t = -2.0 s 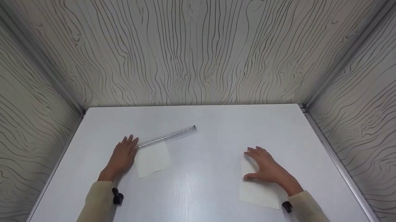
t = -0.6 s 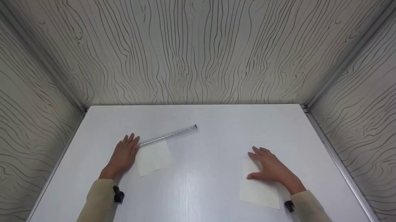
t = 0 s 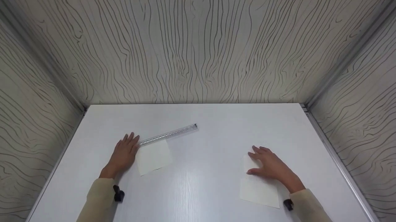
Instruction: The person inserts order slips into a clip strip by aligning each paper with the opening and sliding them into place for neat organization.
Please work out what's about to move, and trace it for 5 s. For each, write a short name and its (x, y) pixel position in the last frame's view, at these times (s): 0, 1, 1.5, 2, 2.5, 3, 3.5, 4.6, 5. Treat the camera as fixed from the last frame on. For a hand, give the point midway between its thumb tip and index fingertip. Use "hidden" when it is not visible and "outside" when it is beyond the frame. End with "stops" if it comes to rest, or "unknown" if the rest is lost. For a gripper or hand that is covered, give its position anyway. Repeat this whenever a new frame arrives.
white paper order slip: (258, 165) (258, 166) (259, 165) (258, 160) (252, 149) (244, 144) (234, 139) (227, 135) (225, 134)
right hand: (253, 168) (259, 163) (260, 161) (259, 153) (259, 144) (255, 140) (246, 136) (239, 133) (237, 133)

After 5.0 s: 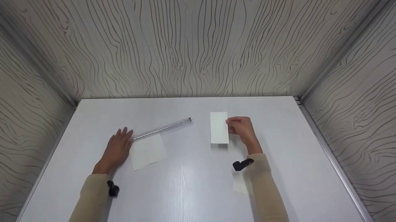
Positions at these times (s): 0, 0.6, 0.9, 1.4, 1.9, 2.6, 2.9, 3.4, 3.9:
white paper order slip: (219, 128) (214, 128) (213, 127) (209, 128) (204, 129) (202, 131) (201, 131) (198, 132) (196, 133)
right hand: (231, 126) (226, 127) (225, 126) (221, 127) (216, 128) (214, 130) (213, 131) (210, 131) (208, 131)

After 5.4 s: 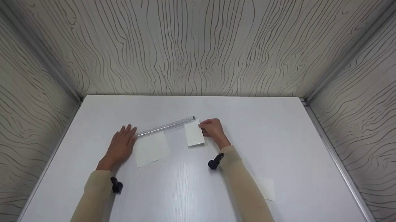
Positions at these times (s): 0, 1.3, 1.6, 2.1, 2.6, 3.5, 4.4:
white paper order slip: (194, 133) (192, 133) (190, 134) (188, 135) (186, 135) (181, 137) (178, 138)
right hand: (204, 131) (201, 130) (200, 130) (197, 131) (196, 131) (190, 133) (188, 134)

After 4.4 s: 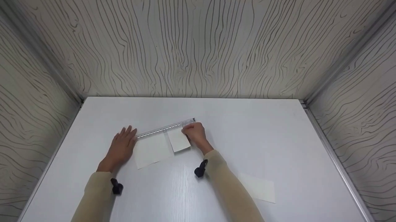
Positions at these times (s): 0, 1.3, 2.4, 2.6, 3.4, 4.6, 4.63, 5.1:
right hand: (188, 135) (185, 136) (185, 136) (187, 136) (196, 137) (225, 147) (226, 147) (233, 157)

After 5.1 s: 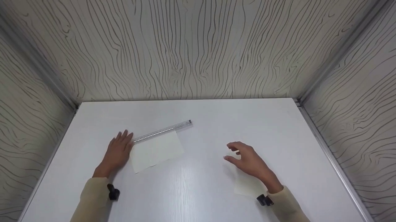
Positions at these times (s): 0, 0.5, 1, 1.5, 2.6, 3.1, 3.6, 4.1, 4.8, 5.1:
white paper order slip: (251, 186) (251, 186) (251, 186) (251, 186) (251, 186) (252, 186) (250, 187) (251, 188) (246, 185) (243, 182)
right hand: (230, 157) (241, 173) (245, 181) (245, 186) (246, 185) (247, 186) (249, 180) (250, 177) (246, 172) (246, 170)

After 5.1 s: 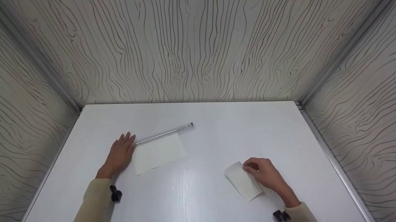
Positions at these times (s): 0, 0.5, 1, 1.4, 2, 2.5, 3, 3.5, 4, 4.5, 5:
white paper order slip: (244, 181) (236, 172) (234, 167) (232, 162) (230, 156) (226, 151) (224, 147) (221, 142) (220, 139) (215, 138) (210, 137)
right hand: (247, 172) (247, 166) (245, 160) (244, 156) (242, 151) (238, 147) (236, 143) (234, 138) (232, 136) (227, 135) (222, 135)

